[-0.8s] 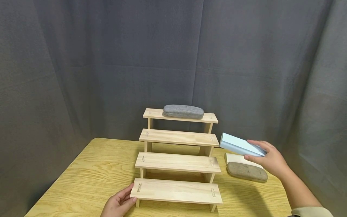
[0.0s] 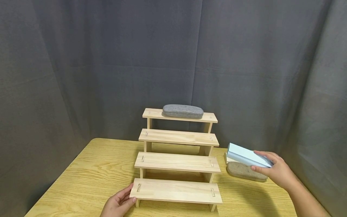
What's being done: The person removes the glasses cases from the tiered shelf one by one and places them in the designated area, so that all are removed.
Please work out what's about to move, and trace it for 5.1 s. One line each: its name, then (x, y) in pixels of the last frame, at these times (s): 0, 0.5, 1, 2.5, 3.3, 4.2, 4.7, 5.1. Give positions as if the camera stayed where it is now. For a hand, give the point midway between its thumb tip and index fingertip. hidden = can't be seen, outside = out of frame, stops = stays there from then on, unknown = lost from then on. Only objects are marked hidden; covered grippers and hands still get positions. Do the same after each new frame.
light blue glasses case: (249, 157) (250, 166) (251, 173) (250, 185) (250, 185) (252, 185) (253, 182) (252, 180)
right hand: (249, 156) (250, 165) (250, 173) (249, 183) (249, 185) (257, 182) (258, 180) (257, 177)

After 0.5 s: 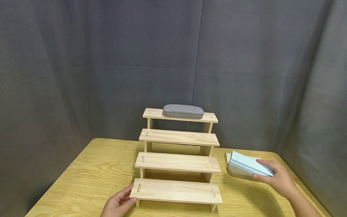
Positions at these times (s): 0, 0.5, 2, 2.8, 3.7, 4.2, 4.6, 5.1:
light blue glasses case: (251, 166) (252, 173) (250, 185) (250, 186) (253, 185) (253, 182) (253, 180) (253, 178)
right hand: (250, 165) (251, 173) (250, 183) (250, 185) (257, 182) (258, 180) (258, 178) (258, 176)

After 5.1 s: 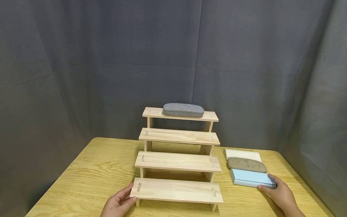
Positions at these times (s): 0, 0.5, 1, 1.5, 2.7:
right hand: (259, 175) (257, 169) (249, 156) (238, 142) (215, 117)

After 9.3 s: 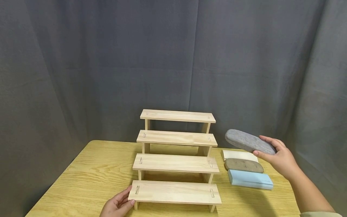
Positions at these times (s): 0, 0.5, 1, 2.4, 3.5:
gray fabric glasses case: (250, 142) (255, 156) (257, 168) (257, 192) (258, 195)
right hand: (253, 142) (257, 154) (260, 167) (259, 189) (261, 190)

